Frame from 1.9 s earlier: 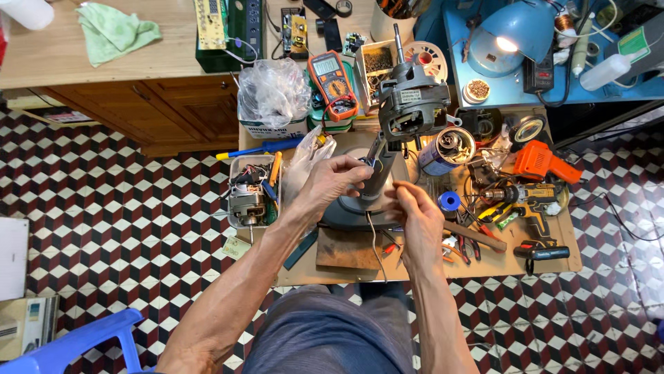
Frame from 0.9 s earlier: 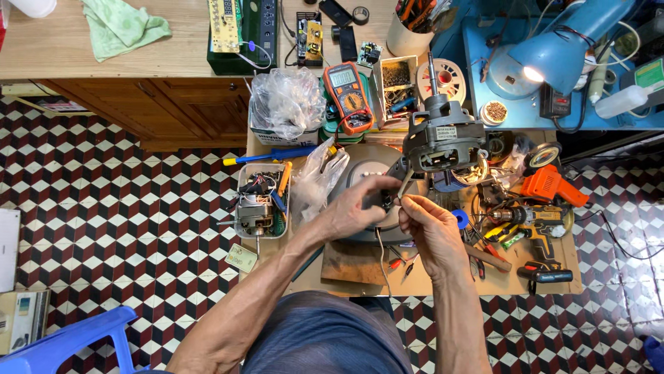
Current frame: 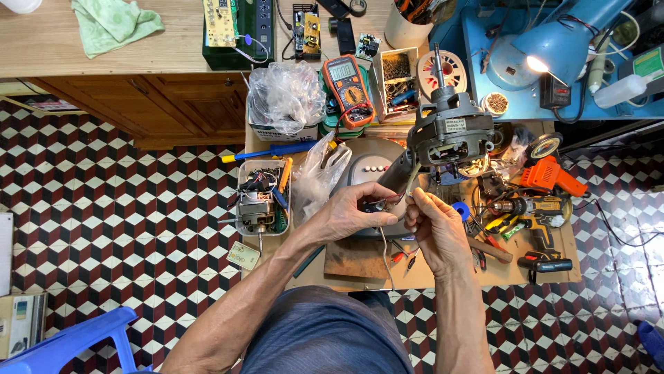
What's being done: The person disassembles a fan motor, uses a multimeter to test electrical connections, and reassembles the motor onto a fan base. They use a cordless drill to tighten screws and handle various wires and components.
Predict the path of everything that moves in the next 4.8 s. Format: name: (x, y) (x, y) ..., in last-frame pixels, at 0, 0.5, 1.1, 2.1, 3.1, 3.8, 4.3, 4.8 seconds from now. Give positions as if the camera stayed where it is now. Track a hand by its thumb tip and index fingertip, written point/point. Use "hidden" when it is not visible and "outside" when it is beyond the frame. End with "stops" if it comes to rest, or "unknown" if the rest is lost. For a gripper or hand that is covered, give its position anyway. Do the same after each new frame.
small black capacitor with wires: (373, 205) (374, 206) (374, 207) (388, 217) (391, 218) (388, 216) (379, 196) (404, 162)
left hand: (392, 221)/(396, 199) (395, 224)/(394, 204) (393, 222)/(393, 202) (379, 200)/(395, 194) (382, 197)/(396, 193) (381, 196)/(395, 192) (367, 188)/(378, 184) (348, 215)/(346, 229)
right hand: (421, 193)/(412, 197) (421, 193)/(411, 198) (421, 194)/(410, 199) (405, 227)/(389, 221) (405, 228)/(387, 226) (404, 229)/(385, 228) (419, 243)/(404, 238) (391, 259)/(392, 254)

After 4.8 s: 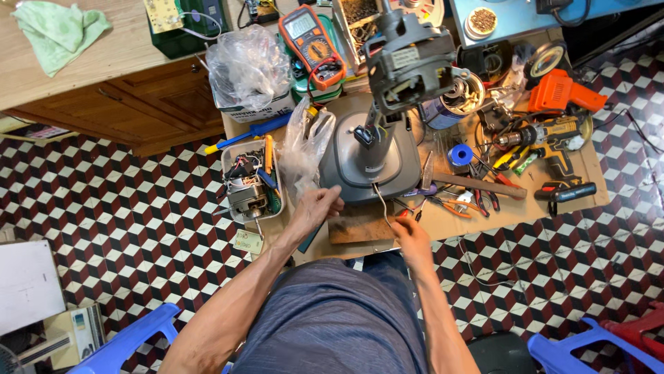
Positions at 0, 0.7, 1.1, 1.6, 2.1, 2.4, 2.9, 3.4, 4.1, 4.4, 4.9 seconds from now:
white power cord: (387, 216) (407, 243) (455, 278) (481, 305) (490, 310) (507, 308) (564, 366) (547, 356) (519, 332) stops
left hand: (338, 190)/(342, 204) (389, 209)/(391, 213) (377, 199)/(377, 202) (382, 198)/(381, 202) (386, 201)/(384, 201) (388, 207)/(384, 201) (548, 364)/(564, 348) (525, 352)/(537, 348) (501, 319)/(497, 318) stops
right hand: (396, 225)/(397, 218) (426, 276)/(421, 277) outside outside outside outside outside outside/(558, 361) (527, 346)/(531, 328) stops

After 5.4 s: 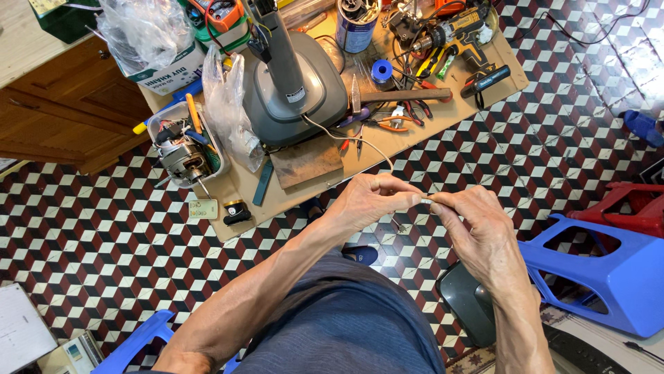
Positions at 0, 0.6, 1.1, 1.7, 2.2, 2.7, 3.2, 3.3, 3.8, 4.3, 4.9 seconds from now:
white power cord: (425, 201) (423, 198) (415, 193) (379, 167) (355, 173) (347, 117) (325, 217) (308, 213) (340, 187) (398, 92) (375, 67)
left hand: (415, 201)/(420, 197) (416, 202)/(416, 199) (407, 193)/(412, 193) (293, 135)/(298, 130) (234, 148)/(236, 146) (278, 168)/(285, 175) (265, 184)/(289, 196) (224, 180)/(253, 186) (298, 166)/(308, 169) (356, 140)/(371, 145) (281, 96)/(280, 90)
right hand: (435, 212)/(433, 199) (430, 207)/(429, 195) (425, 201)/(421, 191) (465, 206)/(461, 198) (490, 217)/(488, 212) (474, 220)/(470, 215) (421, 253)/(422, 253) (450, 244)/(452, 243) (457, 194)/(445, 210) (389, 109)/(383, 110) (397, 68)/(406, 75)

